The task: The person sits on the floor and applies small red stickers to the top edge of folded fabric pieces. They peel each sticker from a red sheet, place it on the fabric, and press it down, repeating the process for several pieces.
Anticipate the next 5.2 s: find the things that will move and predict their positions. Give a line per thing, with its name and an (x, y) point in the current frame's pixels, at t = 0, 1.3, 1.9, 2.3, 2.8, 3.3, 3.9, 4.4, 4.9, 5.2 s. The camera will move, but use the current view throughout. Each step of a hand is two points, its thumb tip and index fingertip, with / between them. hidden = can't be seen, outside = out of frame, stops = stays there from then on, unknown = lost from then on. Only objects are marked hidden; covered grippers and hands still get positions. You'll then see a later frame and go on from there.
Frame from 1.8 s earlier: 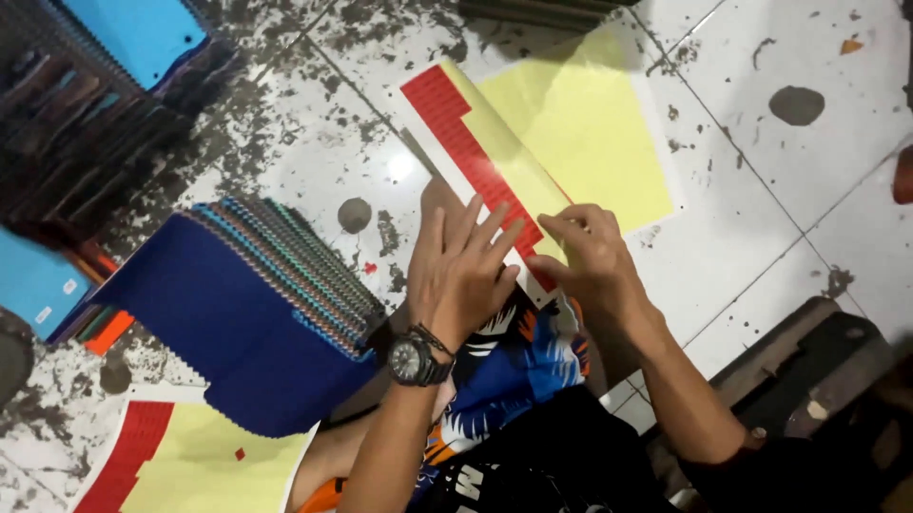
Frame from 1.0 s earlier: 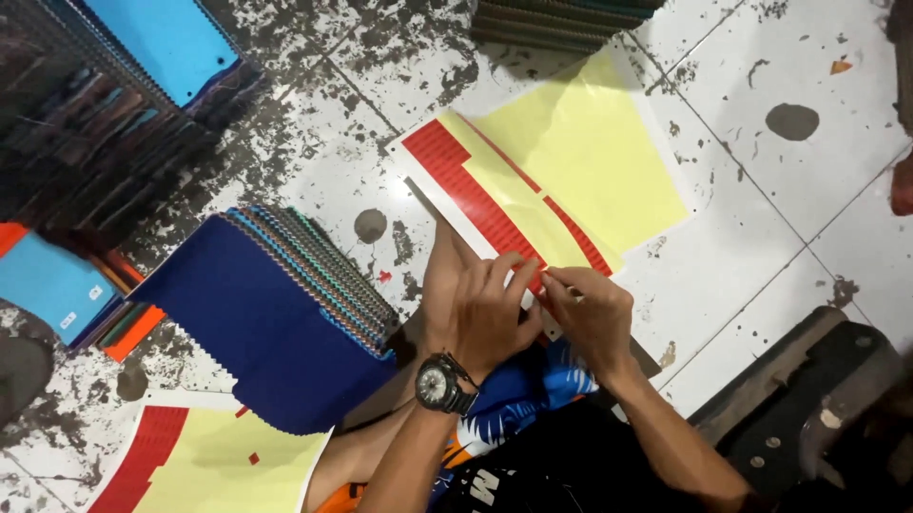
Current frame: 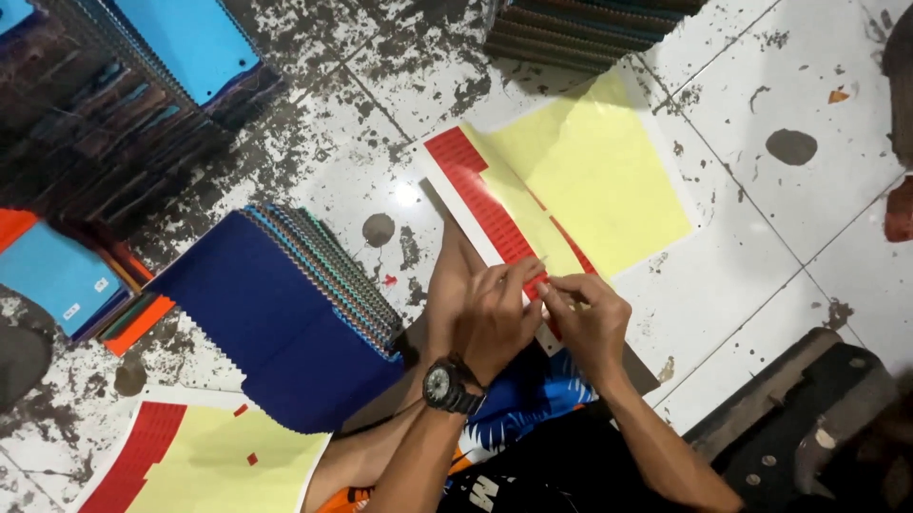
small red sticker: hidden hidden hidden hidden hidden (474, 245) (475, 237) (476, 228) (293, 332) (163, 402)
left hand: (536, 299)/(541, 261) (533, 287)/(491, 233) (513, 285)/(499, 237) (508, 276)/(477, 239) (514, 280)/(501, 230) (461, 285)/(422, 242) (505, 273)/(474, 213) (428, 267)/(397, 222) (231, 380)/(301, 335) (58, 448)/(157, 402)
right hand: (535, 287)/(549, 277) (543, 296)/(542, 273) (528, 287)/(539, 282) (527, 282)/(544, 262) (526, 276)/(532, 278) (503, 334)/(511, 328) (519, 269)/(531, 265) (515, 315)/(523, 306) (395, 281)/(389, 251) (200, 379)/(180, 369)

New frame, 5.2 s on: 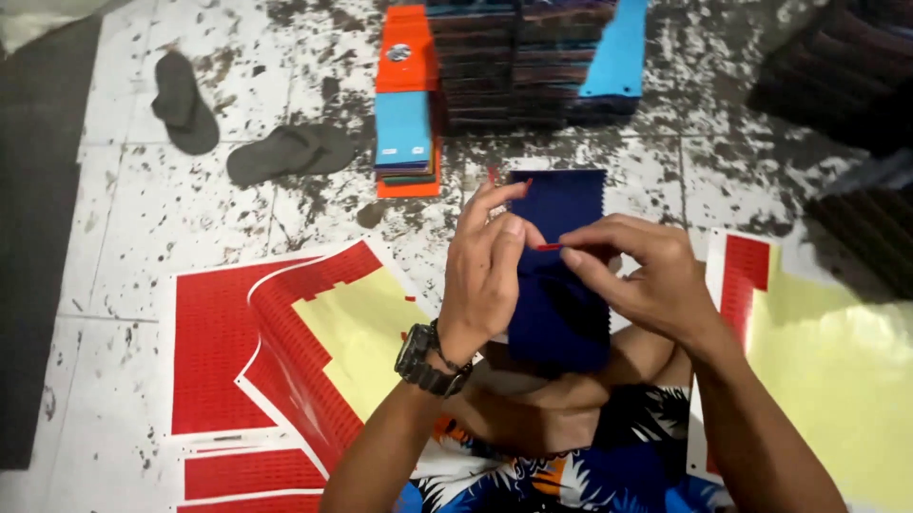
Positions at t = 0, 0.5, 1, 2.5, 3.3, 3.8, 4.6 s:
small red sticker: (549, 247) (535, 194) (530, 179) hidden hidden hidden hidden
small red sticker: hidden hidden hidden (514, 203) (527, 179) (525, 176) hidden
small red sticker: hidden hidden hidden hidden hidden (486, 175) (523, 179)
left hand: (514, 221)/(543, 244) (481, 212)/(498, 195) (485, 206)/(519, 183) (490, 206)/(512, 158) (488, 192)/(516, 183) (465, 204)/(476, 146) (469, 199)/(506, 179)
right hand: (568, 253)/(565, 237) (547, 200)/(545, 196) (538, 187)/(532, 185) (527, 204)/(521, 201) (535, 182)/(538, 175) (538, 186)/(543, 190) (533, 190)/(529, 189)

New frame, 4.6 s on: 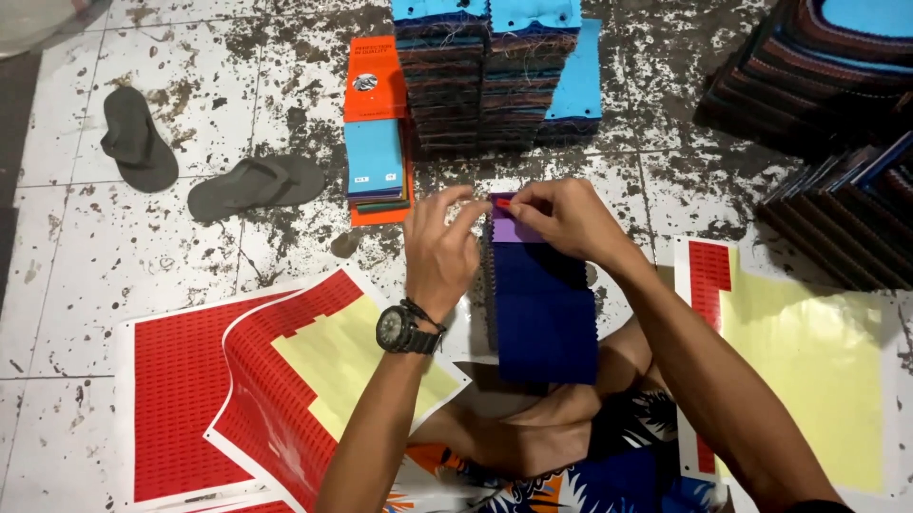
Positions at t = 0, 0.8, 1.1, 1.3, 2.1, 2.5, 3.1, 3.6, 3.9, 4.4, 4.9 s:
small red sticker: hidden hidden (475, 214) (484, 214) (505, 200) (510, 201) hidden hidden hidden hidden hidden
small red sticker: hidden hidden hidden hidden hidden hidden (461, 241) (495, 229) (508, 205) (512, 202) (514, 188)
left hand: (451, 227)/(486, 205) (450, 224)/(478, 189) (448, 220)/(452, 172) (458, 216)/(461, 171) (455, 216)/(489, 209) (482, 216)/(505, 205) (465, 192)/(475, 161) (475, 171)/(481, 154) (459, 200)/(478, 190) (469, 217)/(502, 204) (478, 216)/(503, 208)
right hand: (513, 214)/(508, 213) (521, 194)/(529, 205) (528, 203)/(533, 212) (525, 228)/(520, 217) (517, 209)/(513, 208) (518, 207)/(521, 201) (518, 238)/(526, 232) (507, 234)/(505, 230) (518, 211)/(523, 215) (520, 207)/(521, 208) (520, 206)/(523, 192)

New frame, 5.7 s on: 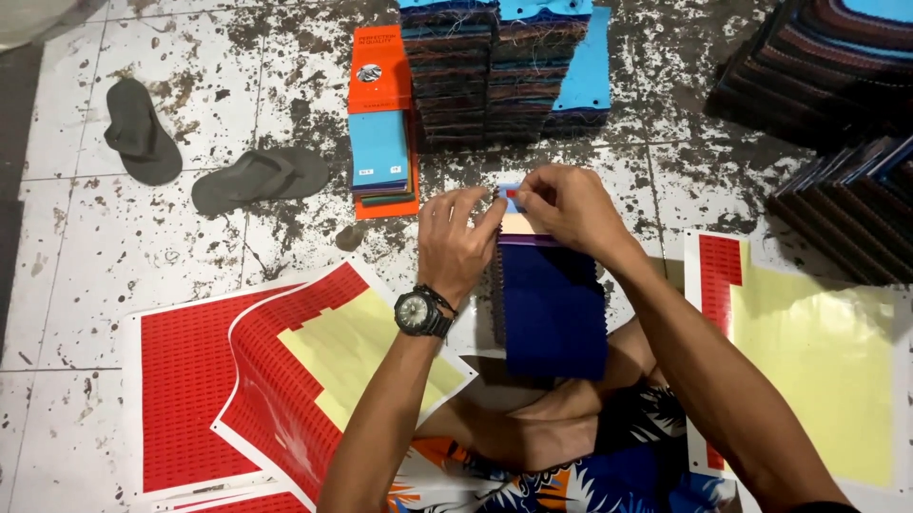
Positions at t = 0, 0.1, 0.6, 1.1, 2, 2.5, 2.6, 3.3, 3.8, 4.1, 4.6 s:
small red sticker: hidden hidden hidden (450, 249) (507, 199) (513, 192) (512, 193) (512, 191) hidden hidden hidden
left hand: (479, 212)/(500, 203) (476, 211)/(502, 200) (477, 205)/(500, 200) (456, 167)/(470, 139) (456, 173)/(464, 166) (474, 210)/(505, 200) (473, 208)/(506, 196) (466, 214)/(487, 187) (470, 204)/(500, 184) (477, 214)/(512, 209) (473, 220)/(505, 206)
right hand: (521, 202)/(522, 202) (521, 201)/(523, 203) (531, 191)/(525, 175) (522, 230)/(521, 217) (517, 203)/(518, 205) (522, 196)/(530, 199) (523, 197)/(528, 197) (528, 190)/(536, 194) (529, 193)/(540, 204) (538, 257)/(533, 221) (538, 224)/(526, 201)

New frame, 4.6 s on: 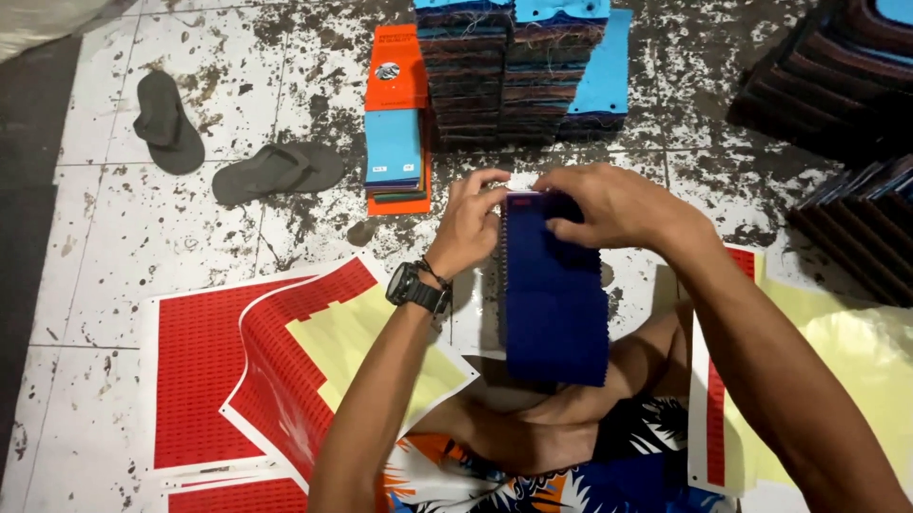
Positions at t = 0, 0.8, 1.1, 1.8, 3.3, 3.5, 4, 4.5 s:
yellow backing sheet with a strip of red stickers: (810, 373) (810, 373) (810, 373) (848, 376) (847, 378) (852, 380) stops
left hand: (485, 217)/(517, 205) (506, 215)/(523, 206) (569, 243)/(586, 234) (758, 400)/(783, 374) (732, 410)/(760, 369) (751, 408)/(748, 358) (726, 403)/(781, 365) (742, 387)/(733, 323)
right hand: (549, 224)/(539, 200) (540, 385)/(548, 360) (661, 337)/(667, 306) (744, 401)/(776, 398) (743, 408)/(757, 406) (744, 417)/(755, 402) (723, 403)/(746, 403) (735, 394)/(755, 386)

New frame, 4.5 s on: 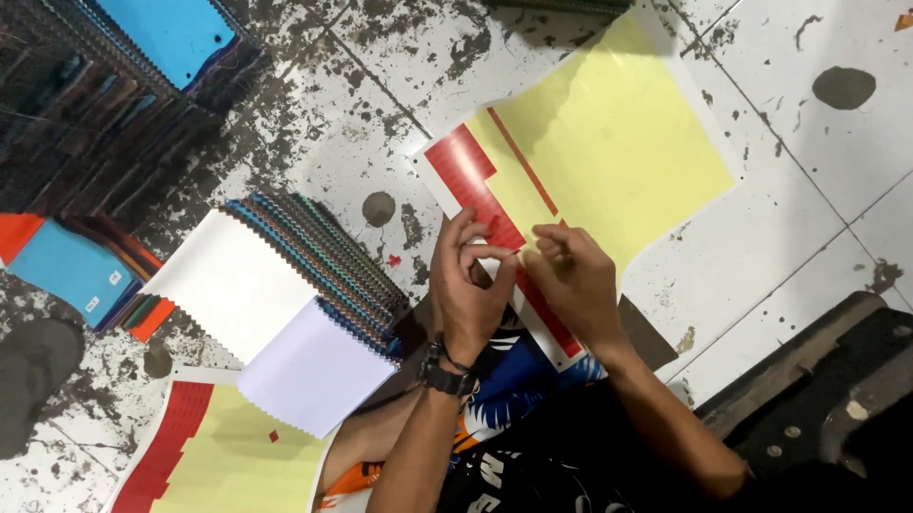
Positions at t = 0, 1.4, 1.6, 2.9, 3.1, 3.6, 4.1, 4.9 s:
left hand: (513, 256)/(465, 205) (501, 238)/(457, 202) (502, 239)/(480, 195) (455, 245)/(439, 198) (466, 247)/(440, 202) (451, 263)/(414, 211) (465, 261)/(440, 207) (415, 254)/(412, 203)
right hand: (519, 257)/(531, 234) (512, 250)/(529, 235) (514, 250)/(523, 251) (481, 306)/(488, 283) (487, 306)/(495, 287) (492, 317)/(486, 312) (504, 326)/(503, 327) (495, 327)/(495, 319)

